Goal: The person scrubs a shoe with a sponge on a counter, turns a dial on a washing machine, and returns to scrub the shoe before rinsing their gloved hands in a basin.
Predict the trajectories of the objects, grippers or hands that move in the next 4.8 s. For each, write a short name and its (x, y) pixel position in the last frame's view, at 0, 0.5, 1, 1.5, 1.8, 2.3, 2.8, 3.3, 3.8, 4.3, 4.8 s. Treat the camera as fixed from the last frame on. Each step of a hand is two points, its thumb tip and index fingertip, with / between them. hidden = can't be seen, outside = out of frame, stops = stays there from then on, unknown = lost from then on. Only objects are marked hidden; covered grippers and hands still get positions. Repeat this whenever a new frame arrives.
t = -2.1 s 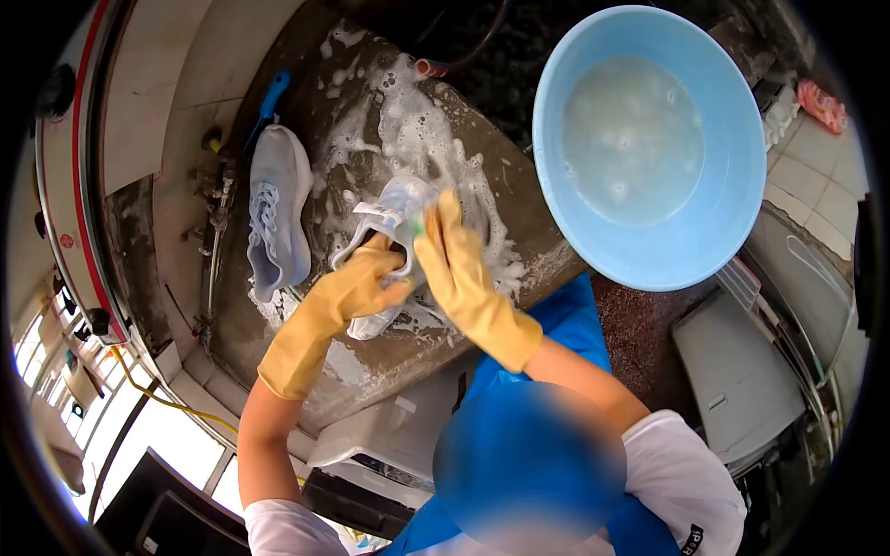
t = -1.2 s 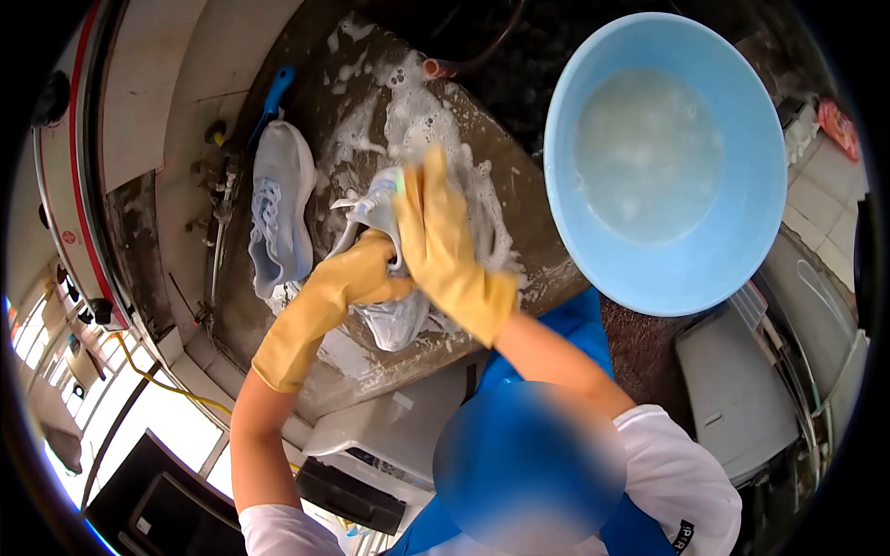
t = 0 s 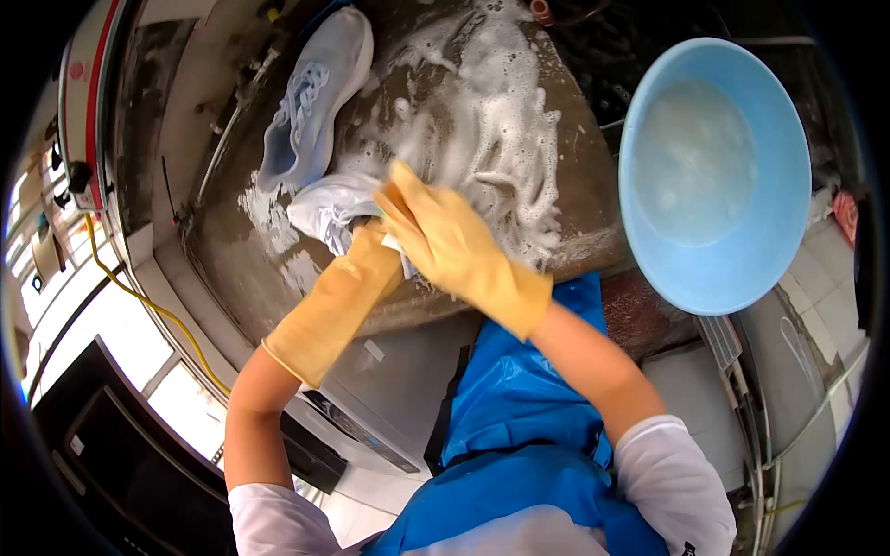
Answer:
white lace-up sneaker: (350, 211) (378, 213) (368, 208) (383, 211) (375, 214) (353, 209) (378, 214) (374, 227) (421, 215) (404, 271) (416, 213)
orange and green sponge: (394, 188) (432, 247) (360, 226) (450, 231) (417, 228) (347, 207) (422, 212) (399, 161) (434, 239) (383, 162) (423, 200)
left hand: (396, 240)/(407, 219) (411, 234)/(417, 212) (414, 234)/(417, 211) (419, 233)/(419, 210) (422, 236)/(420, 211) (426, 231)/(422, 206) (430, 223)/(423, 198) (437, 231)/(428, 206) (444, 195)/(438, 168) (451, 184)/(447, 159) (395, 165)/(433, 145)
right hand: (407, 235)/(405, 186) (435, 270)/(414, 227) (390, 269)/(379, 217) (439, 254)/(425, 206) (416, 244)/(405, 201) (362, 227)/(360, 191) (410, 218)/(413, 183) (419, 193)/(400, 158) (432, 251)/(442, 209) (405, 202)/(408, 148) (419, 244)/(441, 200)

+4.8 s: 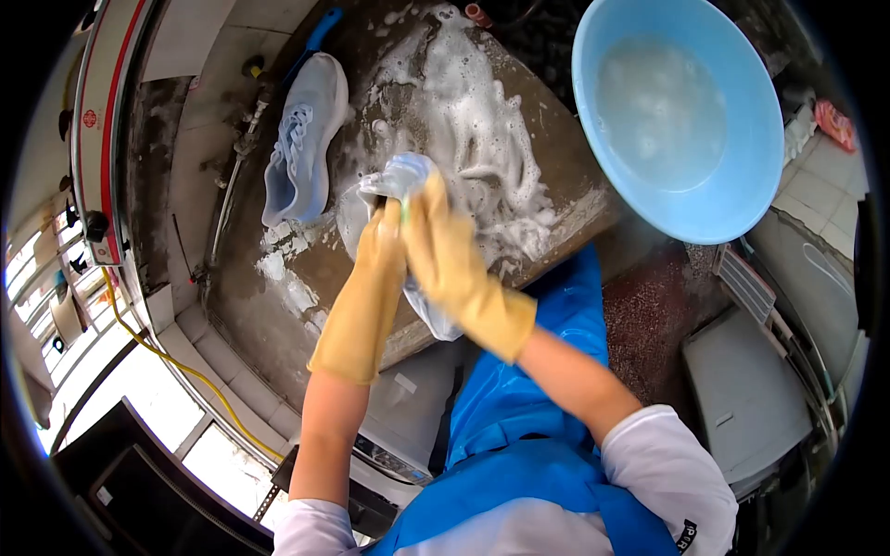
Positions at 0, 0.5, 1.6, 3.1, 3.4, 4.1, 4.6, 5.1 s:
white lace-up sneaker: (406, 222) (405, 226) (376, 239) (378, 220) (387, 216) (390, 214) (400, 224) (399, 222)
orange and green sponge: (409, 206) (418, 238) (546, 209) (377, 232) (374, 185) (393, 224) (343, 128) (395, 208)
left hand: (377, 179)/(410, 159) (352, 207)/(383, 187) (372, 297)/(378, 289) (388, 251)/(410, 240) (396, 252)/(417, 241) (386, 244)/(417, 238) stops
right hand: (414, 250)/(424, 200) (424, 271)/(417, 238) (546, 216)/(561, 147) (393, 262)/(375, 220) (384, 228)/(375, 180) (390, 225)/(382, 187) (365, 173)/(359, 135) (399, 218)/(389, 181)

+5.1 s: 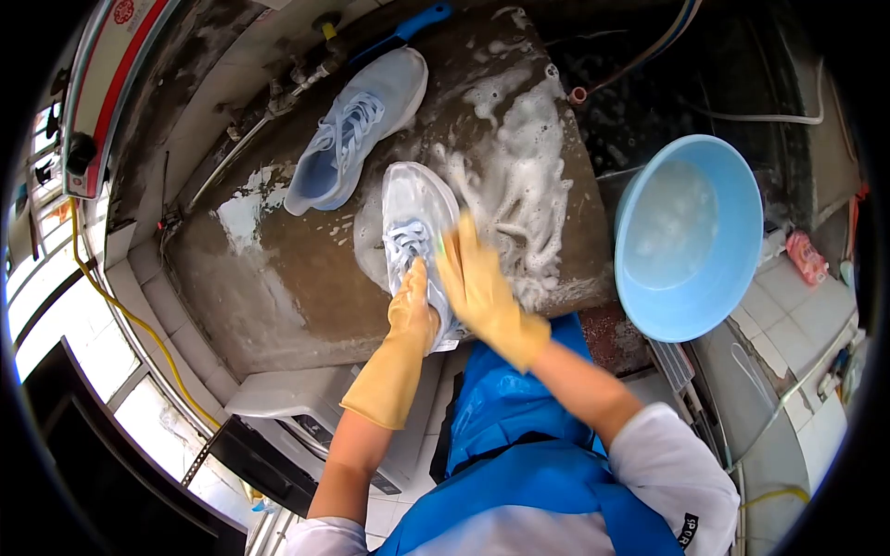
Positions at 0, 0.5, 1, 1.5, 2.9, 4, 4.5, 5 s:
white lace-up sneaker: (420, 239) (414, 240) (417, 241) (420, 239) (427, 240) (418, 228) (389, 235) (412, 239)
orange and green sponge: (445, 243) (424, 208) (416, 158) (456, 245) (536, 187) (499, 228) (431, 186) (486, 210)
left hand: (414, 258)/(421, 257) (413, 261)/(427, 253) (413, 258)/(429, 253) (412, 255)/(425, 253) (417, 270)/(396, 237) (442, 268)/(458, 215) (427, 255)/(457, 246) (448, 266)/(467, 250)
right hand: (445, 254)/(447, 216) (414, 226)/(412, 183) (419, 202)/(421, 167) (453, 246)/(453, 213) (547, 219)/(551, 191) (503, 225)/(521, 199) (443, 217)/(441, 195) (478, 241)/(463, 212)

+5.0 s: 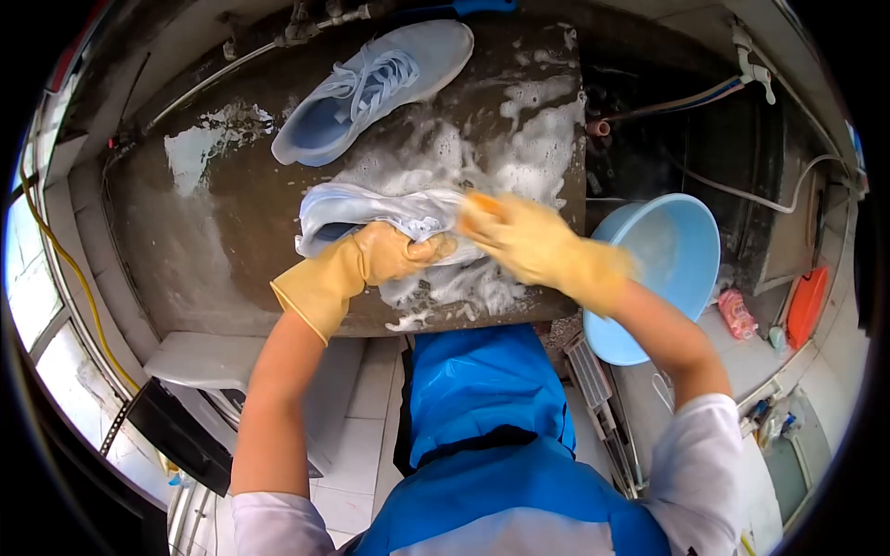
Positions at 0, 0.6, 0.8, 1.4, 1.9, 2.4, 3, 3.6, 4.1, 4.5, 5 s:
white lace-up sneaker: (389, 218) (367, 211) (400, 215) (387, 210) (372, 180) (391, 180) (382, 165) (820, 195) (807, 273) stops
orange and green sponge: (481, 208) (399, 177) (480, 207) (493, 242) (511, 193) (512, 250) (494, 265) stops
left hand: (422, 254)/(444, 241) (443, 255)/(452, 245) (426, 265)/(443, 254) (414, 245)/(450, 231) (421, 247)/(453, 222) (357, 263)/(370, 232) (341, 272)/(334, 223) (827, 302)/(851, 302) (638, 412)/(663, 393) (624, 410)/(649, 400) (588, 471)/(596, 461)
right hand: (473, 238)/(462, 205) (425, 217)/(406, 190) (455, 220)/(444, 188) (487, 245)/(514, 218) (485, 231)/(526, 213) (505, 279)/(525, 256) (643, 414)/(638, 390) (565, 437)/(560, 429) (481, 462)/(480, 453) (490, 501)/(490, 487) (447, 518)/(452, 507)

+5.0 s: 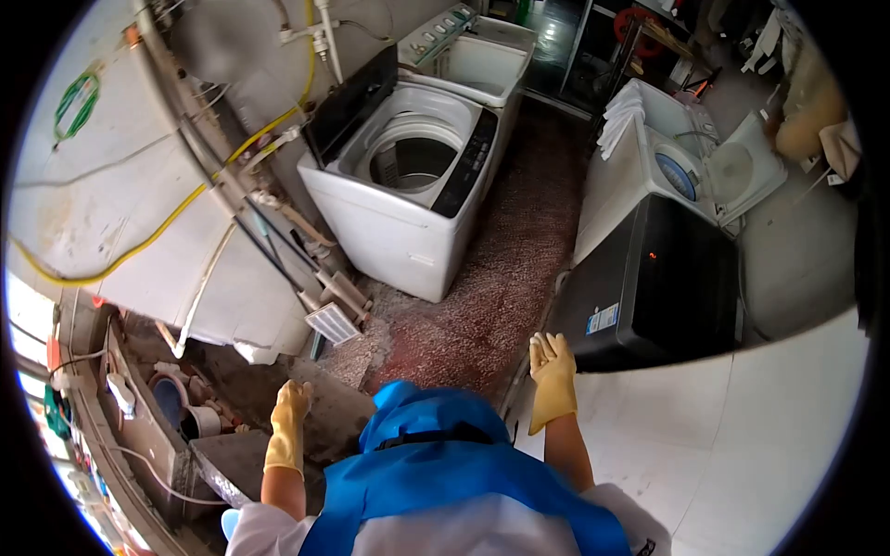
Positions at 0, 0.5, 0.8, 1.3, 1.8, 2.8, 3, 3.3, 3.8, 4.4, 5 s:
silver washing machine dial: (421, 46) (421, 46) (421, 46) (421, 46) (427, 38) (435, 26) hidden hidden hidden hidden hidden
left hand: (307, 386)/(298, 388) (363, 351)/(358, 354) (377, 344)/(373, 349) (461, 317)/(470, 328) (526, 261)/(533, 273) (492, 363)/(483, 380) (483, 391)/(471, 410) (471, 460)/(469, 474) (502, 553)/outside outside outside
right hand: (563, 334)/(548, 333) (625, 241)/(620, 244) (630, 179)/(624, 182) (513, 48)/(510, 54) (436, 47)/(433, 47) (476, 70)/(473, 78) (439, 88)/(433, 94) (341, 156)/(333, 174) (244, 424)/(252, 423) outside outside

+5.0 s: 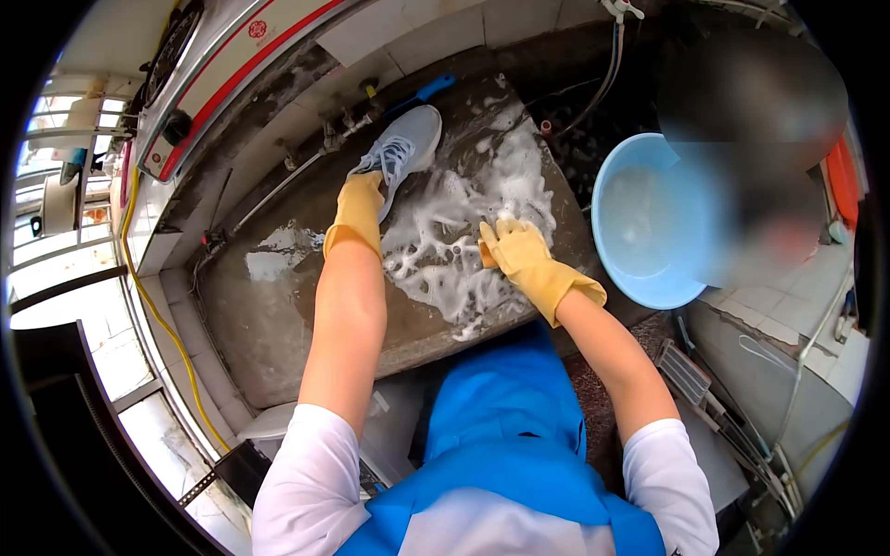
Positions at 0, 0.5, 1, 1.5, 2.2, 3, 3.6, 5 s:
white lace-up sneaker: (400, 153) (396, 160) (408, 155) (472, 198) (466, 192) (457, 190) stops
orange and green sponge: (491, 247) (618, 201) (635, 201) (490, 162) (463, 171) (467, 129) (451, 120) (456, 185)
left hand: (378, 196)/(383, 180) (353, 171)/(365, 176) (403, 168)/(392, 170) (461, 198)/(463, 199) (449, 194)/(459, 202) (445, 196)/(462, 203) (446, 198)/(464, 202) (444, 199)/(461, 194)
right hand: (497, 250)/(487, 224) (613, 212)/(633, 188) (631, 209)/(652, 184) (491, 186)/(500, 171) (466, 183)/(476, 158) (465, 146)/(473, 130) (461, 145)/(466, 128) (467, 181)/(471, 164)

